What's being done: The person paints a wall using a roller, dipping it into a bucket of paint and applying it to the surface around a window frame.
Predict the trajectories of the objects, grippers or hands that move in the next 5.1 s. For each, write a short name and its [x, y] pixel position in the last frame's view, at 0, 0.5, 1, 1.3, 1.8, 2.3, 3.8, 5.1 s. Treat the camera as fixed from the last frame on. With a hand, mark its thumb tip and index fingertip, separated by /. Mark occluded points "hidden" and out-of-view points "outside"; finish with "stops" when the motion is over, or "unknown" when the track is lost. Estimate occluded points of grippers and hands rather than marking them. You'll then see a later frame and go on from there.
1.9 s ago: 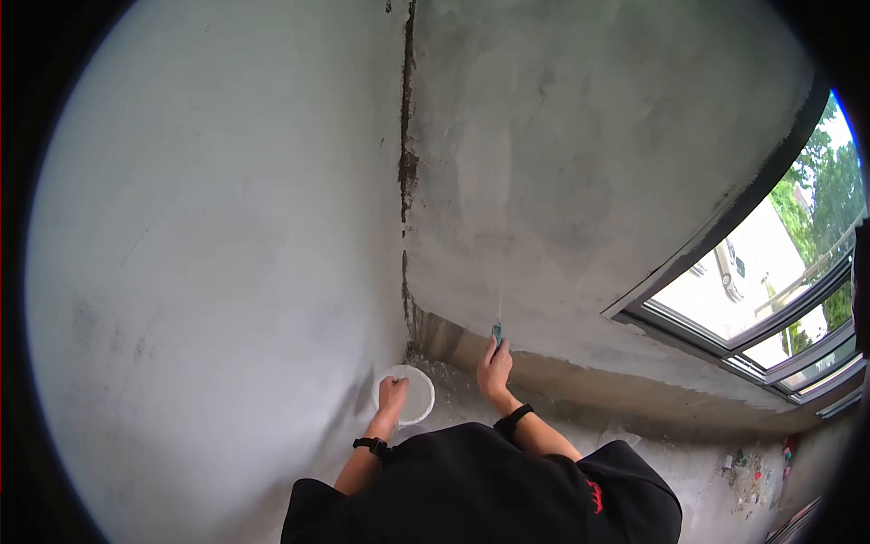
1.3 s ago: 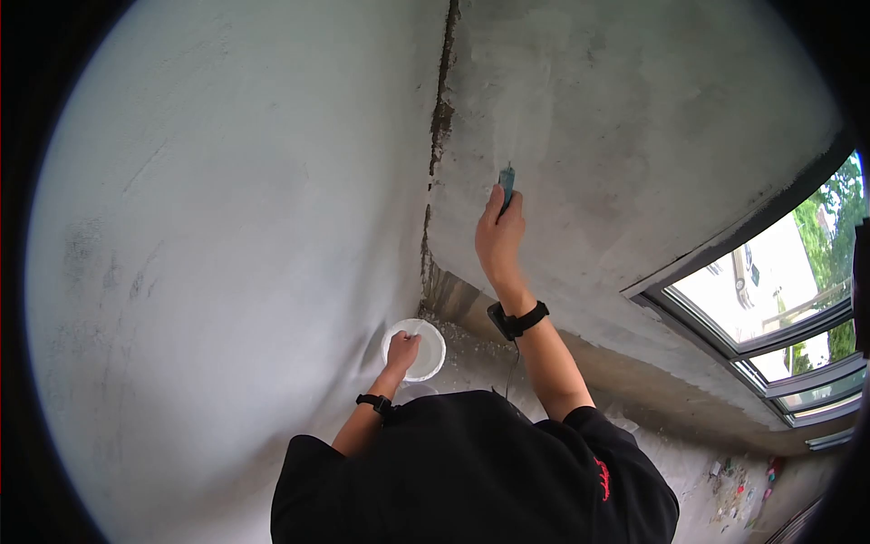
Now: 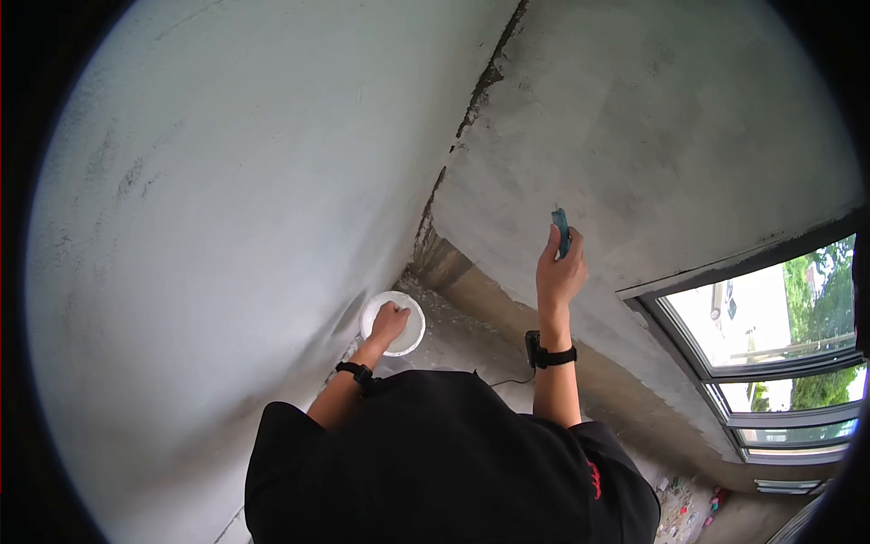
small white paint bucket: [394, 324] [396, 321] [410, 316] [407, 320] [399, 314] [406, 318] [398, 310] [437, 319]
paint roller with teal handle: [555, 201] [550, 138] [566, 162] [558, 155] [583, 141] [603, 133] [644, 155] [648, 249]
left hand: [407, 310]/[399, 316] [412, 307]/[405, 314] [424, 306]/[416, 310] [422, 306]/[413, 310] [416, 303]/[407, 308] [419, 303]/[411, 308] [414, 299]/[403, 305] [444, 308]/[437, 314]
right hand: [557, 226]/[568, 228] [573, 169]/[587, 164] [579, 191]/[592, 189] [572, 189]/[584, 188] [592, 180]/[605, 183] [620, 170]/[633, 170] [648, 201]/[655, 203] [627, 275]/[613, 283]

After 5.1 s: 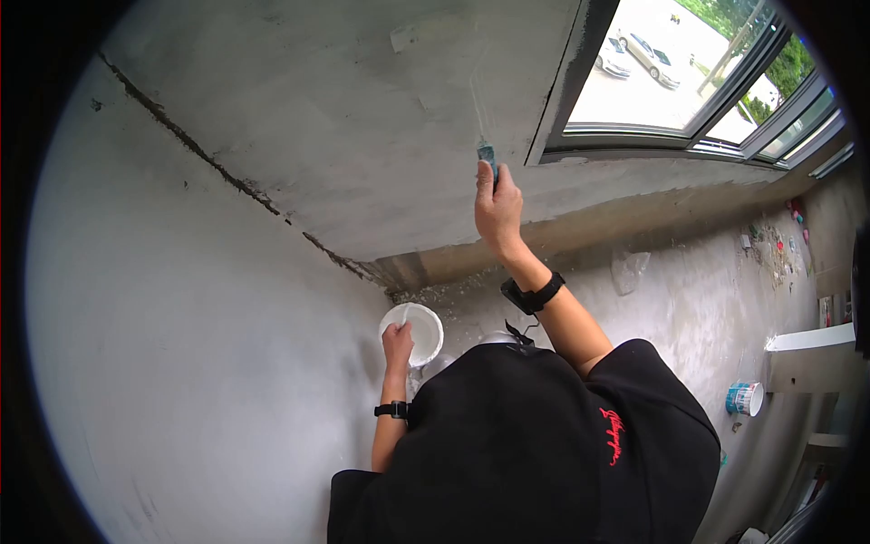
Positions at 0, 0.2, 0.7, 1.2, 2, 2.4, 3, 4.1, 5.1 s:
small white paint bucket: [412, 335] [413, 335] [418, 335] [416, 342] [413, 340] [413, 340] [407, 342] [476, 306] [551, 296]
paint roller with teal handle: [480, 122] [470, 179] [480, 232] [435, 83] [465, 247] [433, 221] [402, 199] [608, 263] [574, 299]
left hand: [408, 322]/[409, 331] [409, 321]/[410, 332] [413, 323]/[414, 333] [413, 328]/[413, 338] [410, 328]/[411, 337] [410, 328]/[410, 339] [404, 329]/[404, 340] [475, 290]/[472, 300] [548, 289]/[548, 294]
right hand: [483, 167]/[485, 183] [473, 215]/[480, 225] [484, 263]/[493, 273] [437, 134]/[447, 153] [475, 276]/[487, 284] [448, 254]/[460, 258] [424, 227]/[438, 228] [620, 289]/[626, 303] [621, 289]/[605, 293]

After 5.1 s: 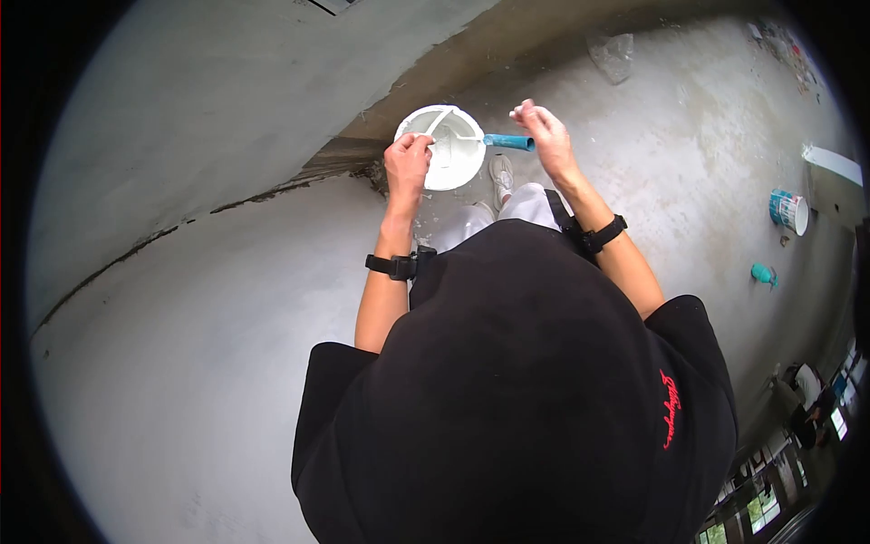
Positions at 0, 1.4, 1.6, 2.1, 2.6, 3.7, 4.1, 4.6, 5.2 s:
small white paint bucket: [440, 147] [571, 155] [597, 147] [572, 97] [511, 59] [535, 58] [542, 50] [528, 76] [502, 111]
paint roller with teal handle: [476, 139] [599, 149] [623, 145] [602, 99] [540, 49] [559, 43] [564, 37] [551, 57] [522, 84]
left hand: [433, 140]/[435, 146] [555, 133]/[556, 141] [581, 127]/[581, 133] [568, 76]/[568, 84] [507, 44]/[510, 49] [517, 40]/[520, 43] [525, 35]/[528, 39] [515, 55]/[521, 61] [490, 88]/[495, 94]

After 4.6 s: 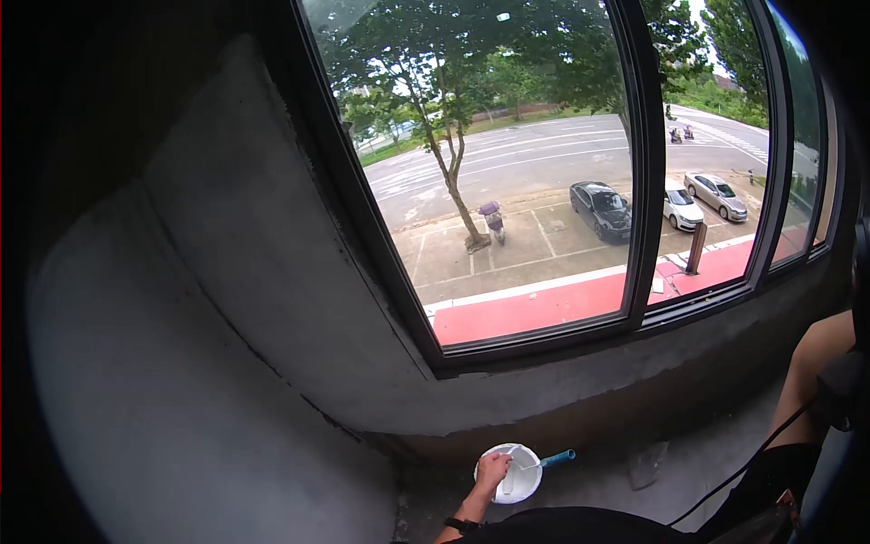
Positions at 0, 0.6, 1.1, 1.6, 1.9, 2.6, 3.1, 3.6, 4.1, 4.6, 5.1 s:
small white paint bucket: [510, 473] [481, 487] [491, 483] [493, 485] [490, 479] [503, 477] [511, 465] [532, 460] [552, 460] [558, 459] [565, 457]
paint roller with teal handle: [533, 465] [505, 477] [514, 474] [516, 477] [515, 470] [524, 467] [535, 458] [555, 462] [573, 461] [577, 465] [585, 461]
left hand: [510, 457]/[511, 462] [483, 471]/[485, 475] [489, 471]/[491, 476] [493, 468]/[495, 472] [492, 465]/[494, 470] [499, 460]/[500, 464] [506, 449]/[507, 453] [523, 444]/[524, 448] [543, 442]/[545, 448] [553, 438]/[557, 445] [558, 438]/[563, 444]

